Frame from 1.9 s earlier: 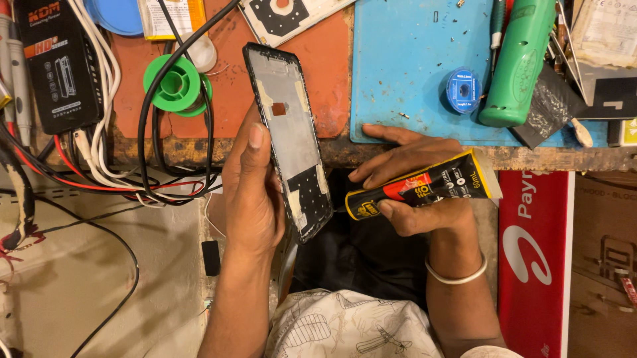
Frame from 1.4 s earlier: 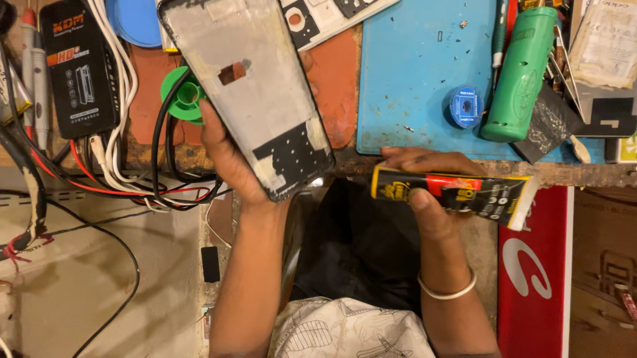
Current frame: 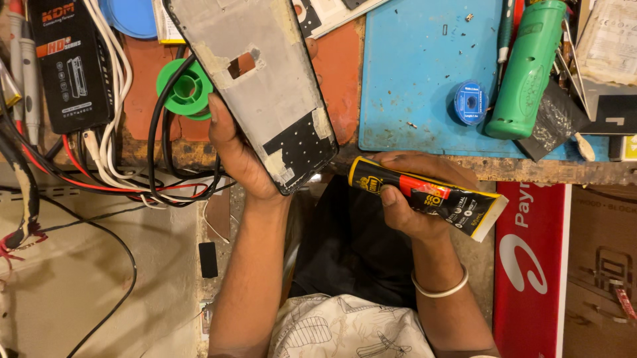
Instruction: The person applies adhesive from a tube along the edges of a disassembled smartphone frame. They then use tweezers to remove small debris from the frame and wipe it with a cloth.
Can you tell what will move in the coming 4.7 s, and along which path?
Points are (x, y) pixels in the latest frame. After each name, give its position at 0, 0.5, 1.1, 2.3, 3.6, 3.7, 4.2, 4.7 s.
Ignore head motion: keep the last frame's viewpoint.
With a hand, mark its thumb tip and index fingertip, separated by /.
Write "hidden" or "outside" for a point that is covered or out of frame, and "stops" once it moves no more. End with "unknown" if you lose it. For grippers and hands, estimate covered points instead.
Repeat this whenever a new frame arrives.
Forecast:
black and yellow adhesive tube: (426, 194) (431, 194) (434, 192) (626, 188) outside outside outside outside
left hand: (208, 104)/(258, 64) (209, 103)/(257, 63) (208, 103)/(256, 65) (196, 74)/(253, 24) (203, 71)/(264, 25) (202, 73)/(262, 24) (204, 74)/(270, 29) (203, 75)/(278, 28)
right hand: (383, 183)/(390, 160) (385, 182)/(393, 159) (387, 176)/(398, 154) (537, 189)/(620, 131) outside outside outside outside

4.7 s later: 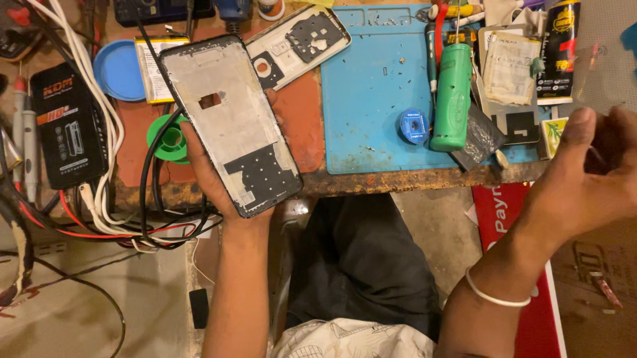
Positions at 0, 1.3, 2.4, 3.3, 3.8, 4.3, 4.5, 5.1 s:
black and silver phone frame: (231, 125) (314, 213) (242, 186) (254, 92) (270, 84) (275, 94) (285, 103) (270, 98)
left hand: (180, 127)/(237, 87) (254, 179)/(294, 171) (235, 236)/(239, 122) (177, 139)/(290, 72) (198, 127)/(306, 82) (203, 134)/(312, 95) (208, 138)/(318, 98) (199, 132)/(301, 86)
right hand: (580, 116)/(606, 110) (368, 250)/(426, 84) (326, 216)/(422, 120) (358, 174)/(392, 153) (348, 171)/(384, 153) (341, 176)/(375, 158) (340, 180)/(374, 160) (349, 177)/(373, 161)

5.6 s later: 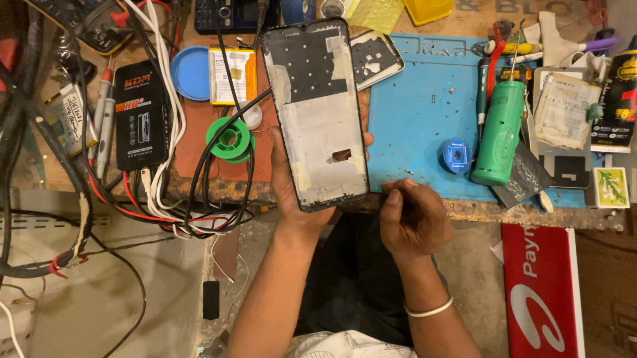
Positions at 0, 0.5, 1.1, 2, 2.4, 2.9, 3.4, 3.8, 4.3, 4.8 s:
black and silver phone frame: (318, 114) (319, 125) (322, 129) (319, 132) (307, 130) (336, 113) (324, 138) (328, 229) (291, 128) (296, 137)
left hand: (268, 132)/(341, 105) (272, 138)/(342, 114) (274, 145)/(342, 117) (274, 155)/(346, 121) (264, 151)/(329, 115) (290, 159)/(330, 95) (319, 247)/(297, 165) (250, 189)/(289, 199) (293, 190)/(256, 127) (289, 191)/(259, 125)
right hand: (398, 190)/(413, 182) (399, 190)/(414, 182) (399, 188)/(408, 181) (400, 187)/(408, 182) (385, 202)/(404, 197) (382, 238)/(396, 232) (373, 236)/(380, 229) (463, 320)/(412, 224) (528, 177)/(539, 174) (533, 132)/(545, 126)

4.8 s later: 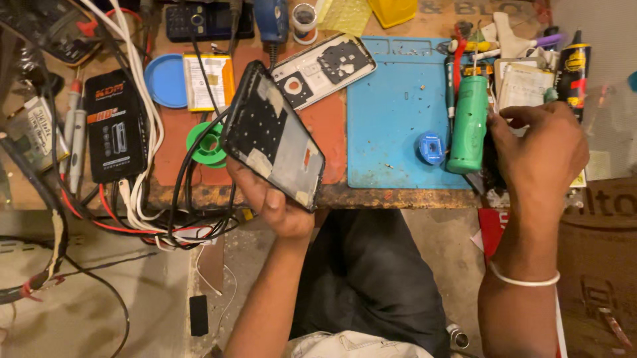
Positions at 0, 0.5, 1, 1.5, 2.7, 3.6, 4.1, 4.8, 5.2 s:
black and silver phone frame: (276, 139) (267, 130) (249, 139) (257, 136) (268, 142) (268, 151) (269, 151) (257, 159) (255, 158)
metal tweezers: hidden hidden (586, 116) (614, 172) (377, 234) (397, 191) (381, 190) (371, 199) (367, 211)
left hand: (271, 192)/(238, 130) (248, 179)/(240, 117) (229, 175)/(244, 125) (231, 169)/(260, 123) (247, 183)/(244, 127) (269, 204)/(238, 148) (269, 206)/(243, 149) (260, 209)/(223, 163) (260, 209)/(215, 161)
right hand: (501, 122)/(511, 116) (495, 116)/(507, 109) (594, 104)/(602, 109) (587, 185)/outside (376, 242)/(380, 229) (387, 191)/(396, 180) (362, 181)/(372, 174) (356, 191)/(363, 184) (353, 203)/(362, 196)

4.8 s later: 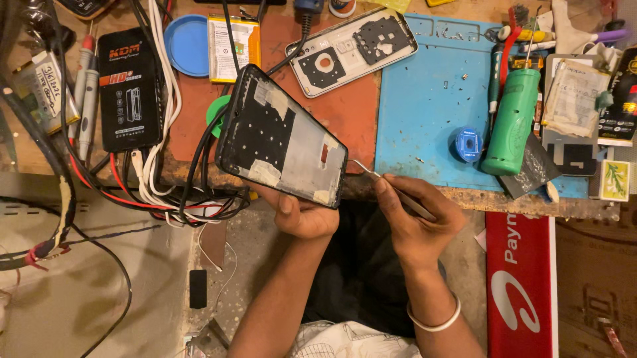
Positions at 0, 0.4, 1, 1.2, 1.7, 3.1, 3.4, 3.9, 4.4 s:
black and silver phone frame: (283, 140) (281, 140) (281, 138) hidden hidden hidden hidden (237, 251) (238, 233)
metal tweezers: (398, 194) (392, 205) (404, 220) (431, 193) (400, 185) (382, 227) (385, 230) (377, 233) (401, 238)
right hand: (383, 183)/(391, 177) (379, 196)/(388, 189) (395, 208)/(400, 200) (440, 205)/(437, 178) (433, 222)/(402, 176) (447, 313)/(380, 212) (442, 320)/(384, 217) (429, 320)/(375, 224) (401, 270)/(394, 221)

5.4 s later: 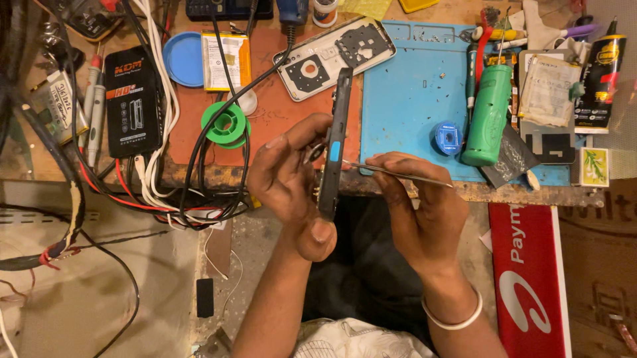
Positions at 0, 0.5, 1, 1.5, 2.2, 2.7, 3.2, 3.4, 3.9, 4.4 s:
black and silver phone frame: (334, 145) (321, 140) (314, 138) (307, 133) (237, 59) outside outside outside outside outside
metal tweezers: (400, 174) (393, 182) (389, 197) (386, 211) (537, 101) hidden hidden hidden hidden (546, 95)
mint green phone screen panel: hidden hidden hidden hidden hidden outside outside outside (525, 139) (442, 289)
left hand: (325, 227)/(275, 144) (318, 219)/(267, 145) (311, 219)/(261, 139) (308, 216)/(254, 136) (194, 73)/(217, 31) unknown
right hand: (381, 176)/(396, 164) (377, 184)/(390, 173) (371, 199)/(382, 188) (369, 215)/(381, 203) (539, 110)/(556, 104) outside outside outside (613, 136)/(595, 124) (469, 244)/(475, 218)

